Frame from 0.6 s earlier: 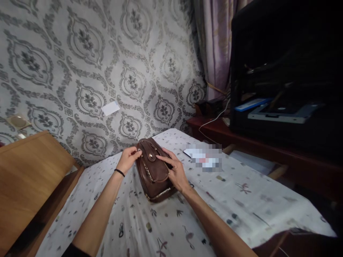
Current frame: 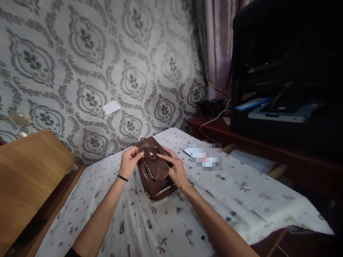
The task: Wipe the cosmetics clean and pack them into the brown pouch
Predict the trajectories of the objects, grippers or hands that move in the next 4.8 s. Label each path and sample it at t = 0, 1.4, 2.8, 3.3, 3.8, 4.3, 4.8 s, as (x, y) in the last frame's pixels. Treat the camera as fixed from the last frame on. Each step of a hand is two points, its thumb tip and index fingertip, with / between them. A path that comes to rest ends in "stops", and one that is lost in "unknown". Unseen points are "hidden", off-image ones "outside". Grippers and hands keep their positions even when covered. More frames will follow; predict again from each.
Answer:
left hand: (144, 152)/(139, 156) (161, 149)/(158, 153) (146, 158)/(146, 163) (158, 153)/(157, 154) (158, 150)/(158, 153) (158, 150)/(157, 154) (162, 155)/(161, 158)
right hand: (159, 161)/(156, 154) (161, 160)/(159, 152) (160, 167)/(156, 162) (163, 163)/(163, 152) (164, 161)/(163, 153) (157, 170)/(162, 149) (157, 169)/(162, 149)

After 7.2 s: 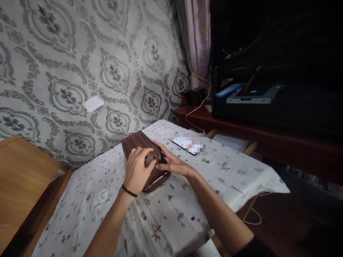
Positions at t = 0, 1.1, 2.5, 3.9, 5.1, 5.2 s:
left hand: (151, 159)/(153, 152) (147, 157)/(148, 154) (146, 164)/(149, 152) (137, 175)/(141, 169) (141, 182)/(147, 176) (142, 182)/(147, 177)
right hand: (154, 167)/(152, 140) (153, 163)/(152, 141) (151, 166)/(152, 142) (146, 172)/(153, 141) stops

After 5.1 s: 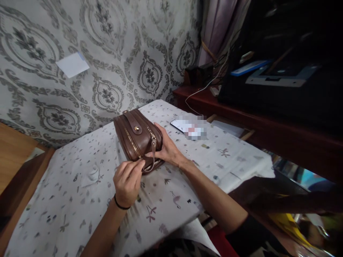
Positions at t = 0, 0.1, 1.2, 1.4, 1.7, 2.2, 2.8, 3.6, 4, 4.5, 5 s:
left hand: (139, 166)/(147, 161) (140, 167)/(147, 161) (154, 133)/(151, 137) (154, 134)/(151, 135) (155, 137)/(153, 136) (156, 139)/(155, 140) (157, 141)/(156, 142) (159, 144)/(157, 144) stops
right hand: (145, 156)/(154, 122) (145, 156)/(154, 122) (151, 157)/(154, 121) (150, 156)/(154, 122) (150, 156)/(154, 122) (150, 156)/(154, 121) (151, 158)/(154, 121) (150, 155)/(153, 122) (150, 155)/(154, 122) (152, 158)/(154, 122) (154, 148)/(155, 121)

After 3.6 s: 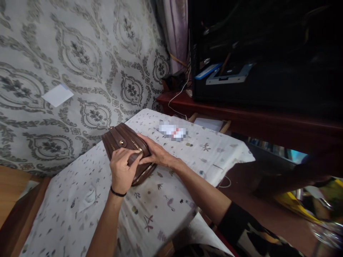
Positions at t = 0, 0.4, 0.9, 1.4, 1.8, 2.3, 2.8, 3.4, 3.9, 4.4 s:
left hand: (141, 153)/(140, 154) (142, 154)/(141, 155) (141, 153)/(141, 154) (140, 155)/(142, 155) (140, 155)/(142, 155) (139, 159)/(144, 157) (139, 160)/(146, 159) (141, 160)/(146, 160) (143, 162)/(148, 162) (137, 175)/(146, 167)
right hand: (138, 165)/(136, 133) (137, 165)/(136, 133) (138, 167)/(137, 133) (138, 157)/(137, 132) (133, 169)/(137, 131) (134, 164)/(136, 133) (134, 164)/(135, 133) (136, 162)/(136, 133) (138, 161)/(136, 133) (138, 164)/(137, 137)

